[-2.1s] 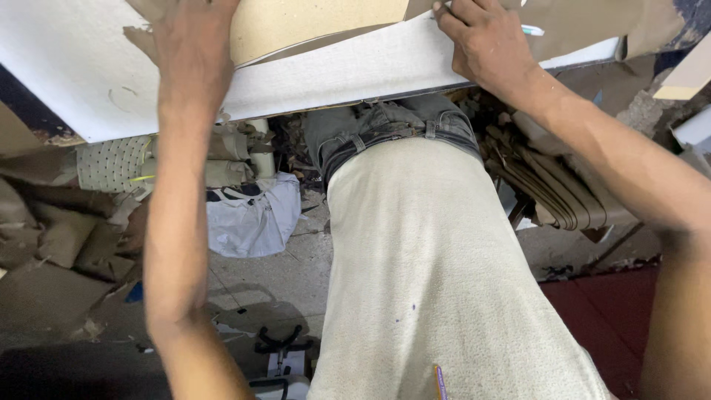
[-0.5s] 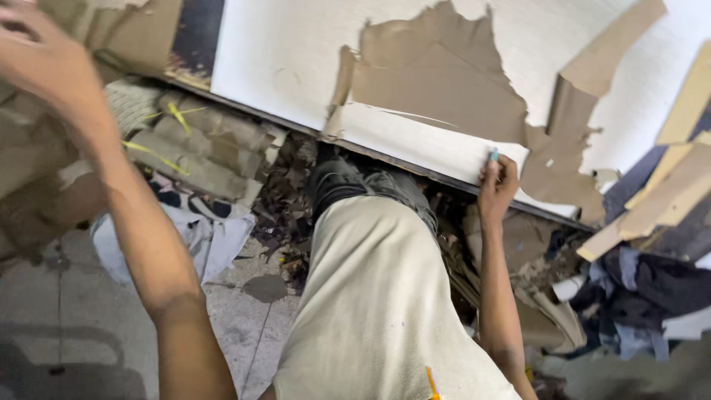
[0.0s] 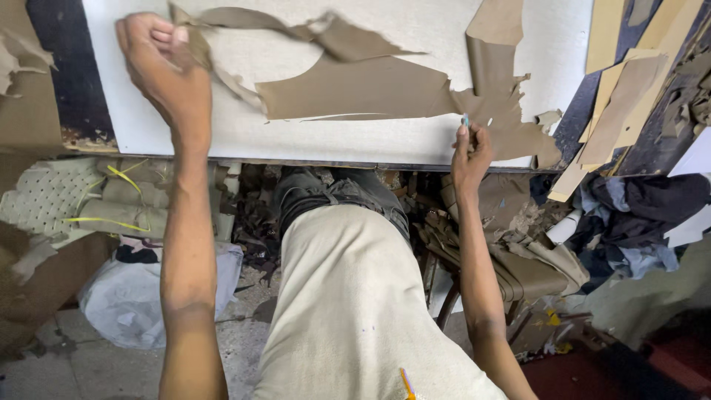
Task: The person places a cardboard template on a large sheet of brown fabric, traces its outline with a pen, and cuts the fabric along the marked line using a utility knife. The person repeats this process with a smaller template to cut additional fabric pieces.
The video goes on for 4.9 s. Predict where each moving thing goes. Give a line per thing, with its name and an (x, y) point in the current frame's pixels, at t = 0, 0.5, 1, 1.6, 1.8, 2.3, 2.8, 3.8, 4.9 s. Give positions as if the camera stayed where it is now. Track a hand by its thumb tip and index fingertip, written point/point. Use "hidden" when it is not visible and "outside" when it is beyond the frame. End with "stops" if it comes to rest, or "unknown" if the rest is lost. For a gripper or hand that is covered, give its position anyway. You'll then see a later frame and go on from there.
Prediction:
teal utility knife: (465, 122) (509, 71) (516, 57) (512, 152) (462, 142) (455, 84) (436, 90) (653, 42) (431, 78)
peaked brown fabric panel: (367, 90) (367, 90) (367, 90) (367, 90) (367, 90) (367, 90) (348, 95) hidden hidden
peaked brown fabric panel: (492, 42) (494, 31) (496, 27) (410, 162) (364, 157) (358, 92) (371, 88) hidden hidden
ragged brown fabric remnant with hole: (509, 124) (499, 130) (492, 126) (484, 106) (497, 114) (505, 126) (505, 126) (505, 126) (492, 104)
long jagged brown fabric offcut: (328, 33) (333, 64) hidden hidden hidden hidden hidden hidden hidden
left hand: (202, 36)/(196, 35) (251, 81)/(255, 73) (280, 196)/(277, 175) (356, 191)/(349, 181) (303, 176)/(295, 169) (277, 101)/(264, 108) (278, 113)/(270, 105) outside (255, 225)/(254, 220)
right hand: (462, 120)/(462, 124) (479, 76)/(502, 79) (491, 62)/(501, 61) (468, 148)/(477, 149) (436, 148)/(443, 134) (427, 88)/(449, 70) (416, 98)/(432, 98) (671, 16)/(673, 5) (428, 83)/(430, 78)

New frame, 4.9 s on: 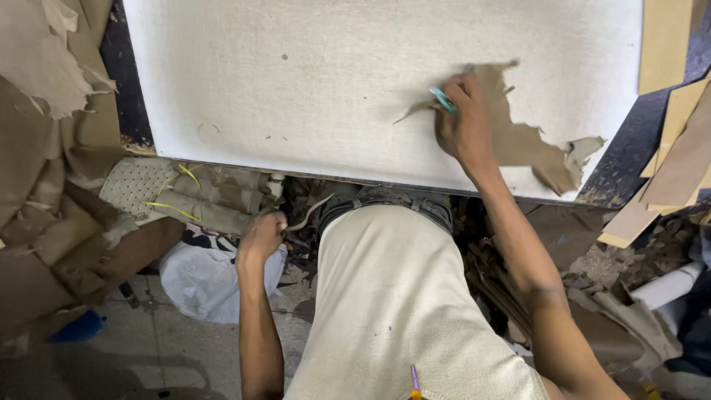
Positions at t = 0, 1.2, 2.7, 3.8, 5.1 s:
teal utility knife: (443, 100) (451, 139) (661, 103) (488, 139) (412, 116)
ragged brown fabric remnant with hole: (505, 128) (347, 123) (389, 116) (313, 89) (313, 89)
small rectangular cardboard template: hidden hidden hidden (410, 126) (391, 120)
left hand: (280, 226)/(281, 222) (294, 94)/(289, 90) (476, 158)/(481, 121) (370, 147)/(372, 130) (414, 189)/(410, 142)
right hand: (441, 105)/(441, 100) (430, 136)/(443, 145) (637, 68)/(655, 79) (460, 131)/(484, 122) (387, 128)/(379, 108)

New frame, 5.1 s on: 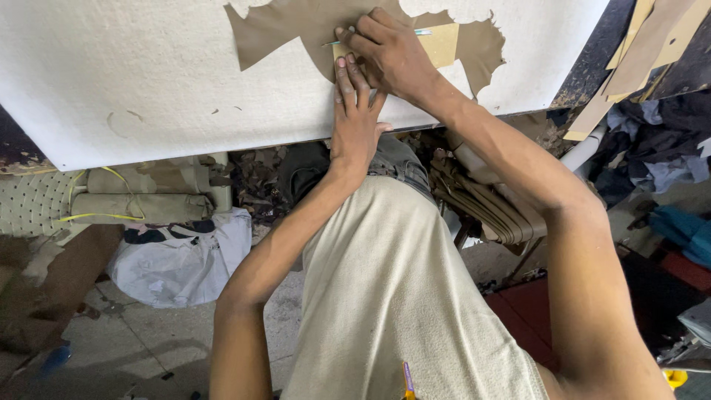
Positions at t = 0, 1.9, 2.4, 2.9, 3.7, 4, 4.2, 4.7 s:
teal utility knife: (383, 37) (428, 125) (418, 129) (407, 132) (530, 71) (584, 75) (592, 69) (598, 60)
small rectangular cardboard template: (428, 47) (428, 47) (428, 47) (428, 47) (425, 51) (411, 61) (467, 65) outside
small rectangular brown fabric strip: hidden hidden hidden hidden hidden hidden (429, 51) outside
right hand: (354, 57)/(341, 32) (411, 134)/(409, 122) (314, 82)/(320, 68) (348, 118)/(335, 88) (490, 82)/(492, 66) (517, 88)/(511, 80) (514, 89)/(503, 81) (509, 91)/(501, 80)

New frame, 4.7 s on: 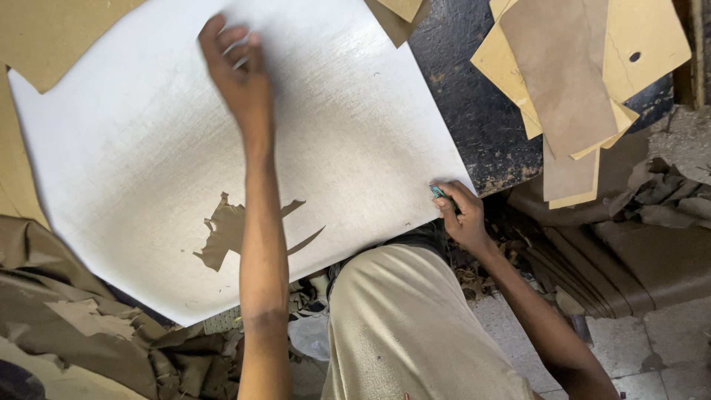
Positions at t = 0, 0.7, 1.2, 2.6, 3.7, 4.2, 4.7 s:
teal utility knife: (439, 192) (388, 188) (377, 175) (491, 109) stops
ragged brown fabric remnant with hole: (224, 231) (313, 216) hidden hidden hidden hidden hidden
left hand: (253, 44)/(218, 22) (360, 245)/(361, 236) (375, 299)/(380, 297) (390, 275)/(392, 274) (322, 283)/(324, 288) (308, 297)/(317, 286) (314, 293)/(315, 289)
right hand: (437, 196)/(433, 184) (395, 189)/(391, 177) (388, 168)/(386, 157) outside (81, 291)/(73, 302) unknown

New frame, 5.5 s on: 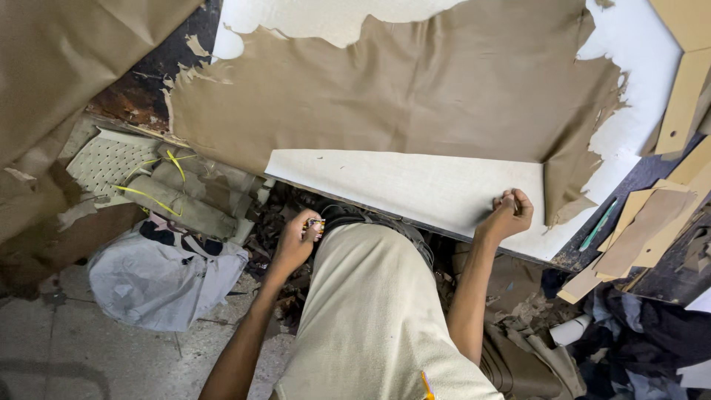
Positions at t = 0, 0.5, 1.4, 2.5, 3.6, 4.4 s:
large brown fabric sheet: (400, 94) (390, 95) (386, 86) (389, 89) (413, 146) (387, 145)
left hand: (317, 226)/(317, 222) (326, 272)/(329, 262) (341, 279)/(344, 269) (247, 184)/(251, 177) (229, 86)/(212, 88) (184, 87)/(177, 71)
right hand: (509, 197)/(515, 191) (550, 205)/(553, 201) (545, 206)/(549, 210) (577, 175)/(578, 185) (543, 254)/(543, 257) (533, 225)/(566, 226)

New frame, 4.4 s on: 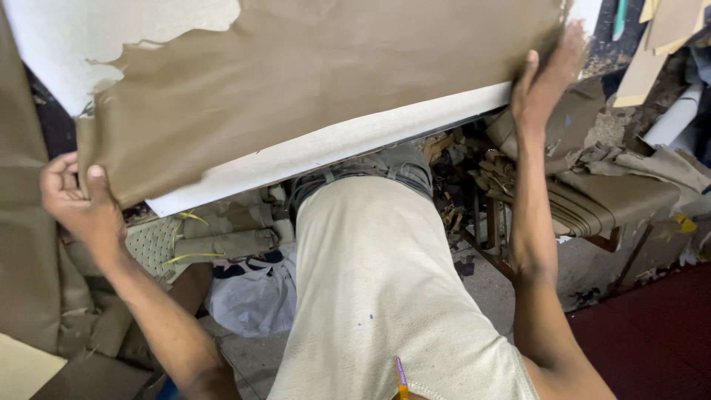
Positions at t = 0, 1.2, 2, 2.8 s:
large brown fabric sheet: (328, 72) (357, 91) (311, 67) (311, 67)
left hand: (96, 167)/(79, 158) (131, 187)/(112, 177) (384, 124)/(375, 95) (155, 157)/(106, 160)
right hand: (534, 43)/(579, 13) (266, 93)/(284, 91) (385, 63)/(390, 16) (518, 24)/outside

